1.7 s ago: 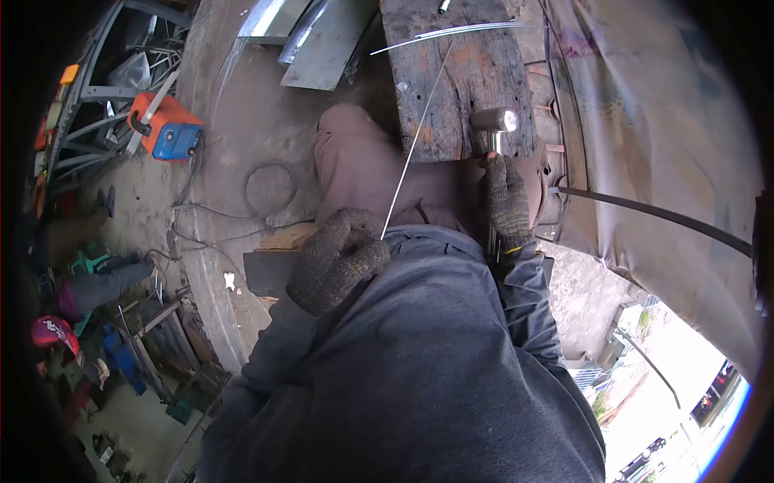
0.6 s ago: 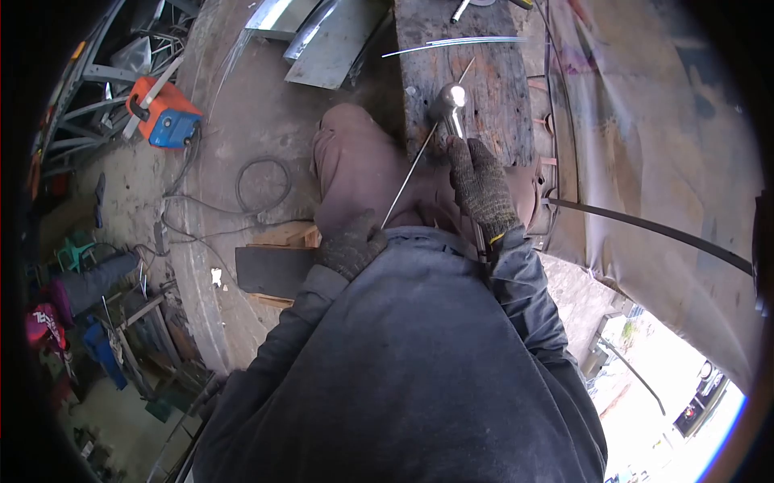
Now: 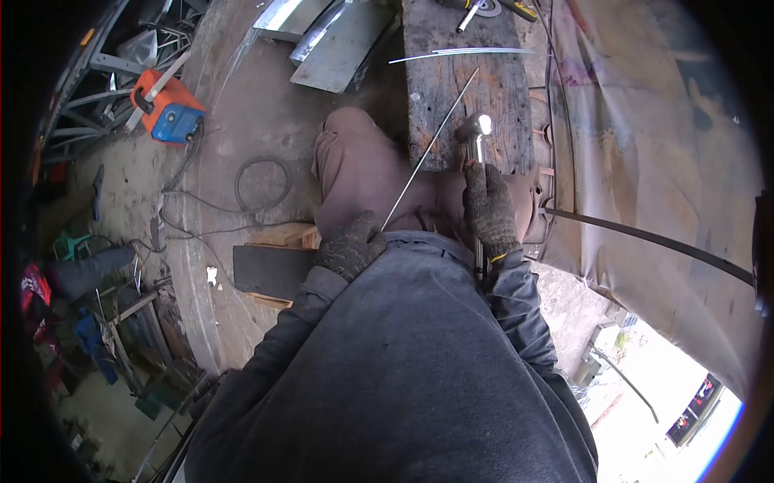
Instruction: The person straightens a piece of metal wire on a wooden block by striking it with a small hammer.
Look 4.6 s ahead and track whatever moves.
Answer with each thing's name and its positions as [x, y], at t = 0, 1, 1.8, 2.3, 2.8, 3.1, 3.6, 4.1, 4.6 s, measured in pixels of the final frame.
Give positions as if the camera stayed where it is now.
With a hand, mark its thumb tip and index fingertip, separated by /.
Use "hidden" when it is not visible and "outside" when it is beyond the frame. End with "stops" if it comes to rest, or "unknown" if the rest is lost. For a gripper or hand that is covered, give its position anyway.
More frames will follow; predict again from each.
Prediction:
small steel hammer: [478, 144] [473, 149] [480, 152] [455, 137] [474, 151] [469, 130] [478, 156] [479, 128] [470, 156]
right hand: [470, 181]/[473, 167] [467, 193]/[467, 174] [470, 187]/[469, 172] [458, 173]/[459, 165] [465, 189]/[467, 177] [461, 182]/[462, 155] [470, 190]/[472, 176] [466, 174]/[473, 149] [462, 189]/[465, 174]

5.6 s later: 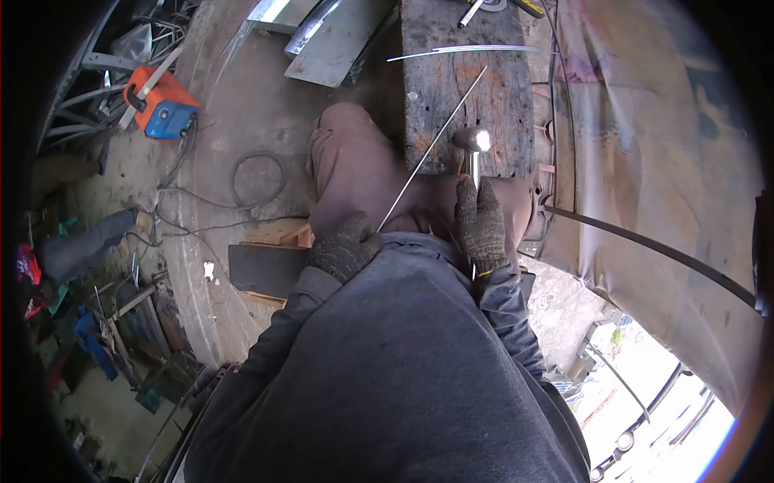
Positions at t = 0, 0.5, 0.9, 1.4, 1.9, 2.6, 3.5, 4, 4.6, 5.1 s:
small steel hammer: [474, 158] [476, 156] [480, 126] [479, 155] [460, 134] [479, 156] [480, 156] [481, 157] [477, 157] [471, 114]
thin metal wire: [429, 150] [427, 148] [426, 145] [425, 143] [425, 143] [479, 155] [537, 122] [501, 173] [430, 155] [431, 152]
left hand: [380, 239]/[367, 235] [378, 239]/[369, 230] [376, 236]/[370, 227] [374, 235]/[369, 227] [377, 237]/[373, 229] [459, 229]/[460, 259] [528, 207]/[561, 150] [477, 237]/[488, 245] [388, 246]/[382, 253] [373, 251]/[383, 251]
right hand: [474, 194]/[460, 178] [473, 198]/[466, 179] [460, 173]/[465, 151] [466, 189]/[469, 177] [448, 176]/[458, 163] [470, 202]/[470, 186] [515, 252]/[446, 231] [477, 199]/[464, 178] [465, 197]/[463, 183] [462, 163]/[465, 134]

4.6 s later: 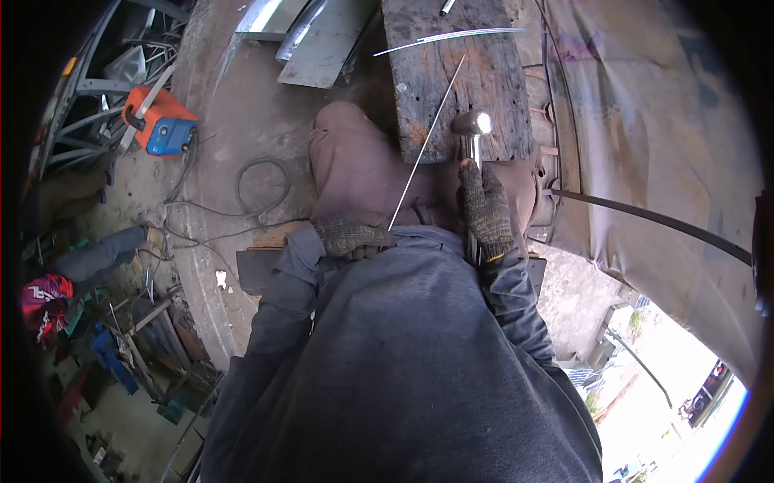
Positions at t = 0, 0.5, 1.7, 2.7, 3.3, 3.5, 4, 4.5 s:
small steel hammer: [473, 142] [461, 99] [480, 152] stops
thin metal wire: [424, 144] [426, 142] [428, 142] [439, 140] [543, 134] [548, 120] [430, 133] [425, 119]
left hand: [389, 238]/[385, 247] [377, 245]/[387, 245] [377, 248]/[389, 244] [408, 225]/[413, 229] [502, 131]/[539, 128] [504, 140]/[542, 118] [396, 222]/[402, 228] [377, 206]/[376, 204]
right hand: [465, 183]/[461, 170] [457, 149]/[457, 120] [473, 184]/[467, 181] [473, 186]/[472, 168] [487, 181]/[466, 167] [493, 185]/[472, 169] [480, 187]/[471, 174] [479, 187]/[470, 175]

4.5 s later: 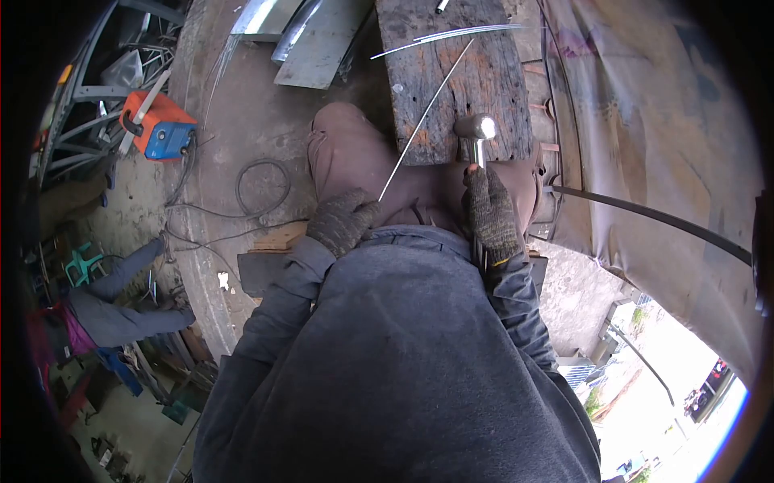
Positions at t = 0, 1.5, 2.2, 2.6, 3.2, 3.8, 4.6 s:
small steel hammer: [478, 146] [466, 104] [475, 135] hidden hidden [475, 135] [472, 125]
thin metal wire: [422, 120] [421, 127] [420, 122] [510, 145] [454, 131] [432, 127] [431, 128]
left hand: [375, 209]/[374, 206] [384, 217]/[376, 211] [396, 210]/[380, 185] [541, 192]/[511, 92] [565, 200]/[527, 116] [400, 234]/[390, 225] [400, 230]/[389, 224]
right hand: [478, 187]/[469, 174] [454, 145]/[458, 143] [477, 164]/[467, 167] [484, 171]/[475, 154] [485, 171]/[469, 157] [475, 162]/[464, 164] [458, 175]/[460, 154]

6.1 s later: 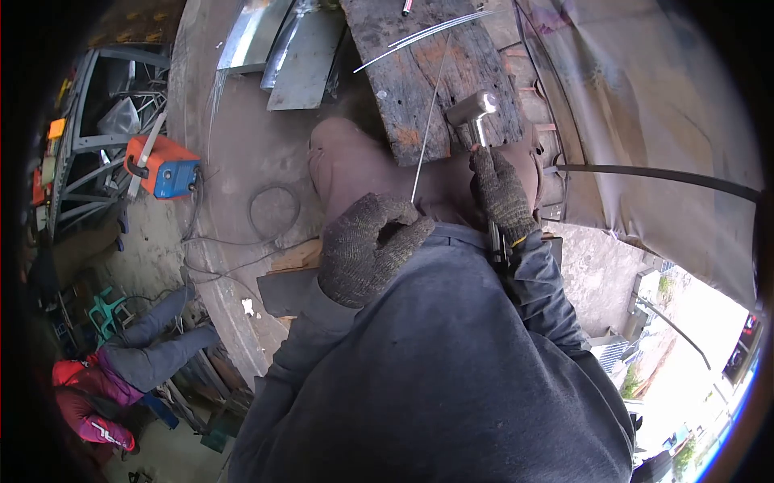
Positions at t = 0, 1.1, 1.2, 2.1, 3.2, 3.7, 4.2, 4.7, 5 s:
small steel hammer: [478, 128] [475, 133] [474, 134] [485, 135] [494, 129] [463, 136] [480, 98] [485, 83] [482, 74]
thin metal wire: [429, 120] [444, 103] [422, 124] [454, 101] [461, 97] [462, 94] [461, 99] stops
left hand: [427, 228]/[408, 215] [445, 192]/[426, 170] [414, 209]/[399, 194] [436, 186]/[438, 187] [443, 184]/[443, 186] [441, 185]/[445, 183] [446, 184]/[444, 184] [446, 187]/[443, 188] [443, 194]/[440, 195]
right hand: [473, 157]/[467, 168] [474, 172]/[468, 158] [474, 173]/[468, 159] [479, 175]/[476, 163] [489, 164]/[485, 166] [462, 176]/[463, 169] [478, 130]/[480, 143] [474, 115]/[484, 127] [476, 98]/[484, 111]

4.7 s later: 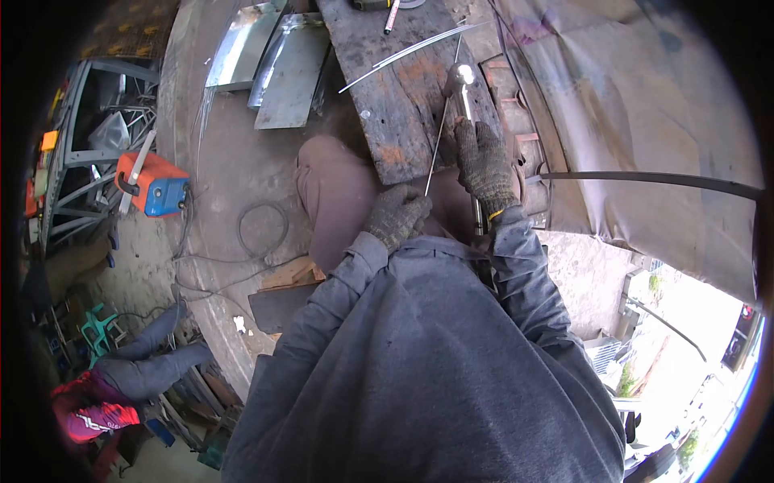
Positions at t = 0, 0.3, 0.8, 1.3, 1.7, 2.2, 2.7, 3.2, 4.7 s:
small steel hammer: [466, 99] [462, 90] [460, 73] [469, 53] [484, 78] [479, 56] [481, 84] [480, 78] [495, 112]
thin metal wire: [444, 116] [443, 120] [437, 128] [436, 128] [432, 135] [435, 135] [434, 136] [433, 137] hidden
left hand: [430, 203]/[427, 204] [427, 210]/[424, 211] [416, 216]/[412, 219] [407, 229]/[403, 221] [406, 235]/[401, 226] [410, 231]/[402, 228] [410, 238]/[405, 228] [411, 239]/[404, 228] [535, 161]/[505, 89]
right hand: [455, 132]/[465, 142] [457, 115]/[465, 127] [456, 102]/[467, 106] [458, 90]/[468, 83] [475, 101]/[484, 112] [473, 94]/[481, 83] [475, 116]/[481, 110] [471, 101]/[480, 111] [487, 132]/[489, 133]

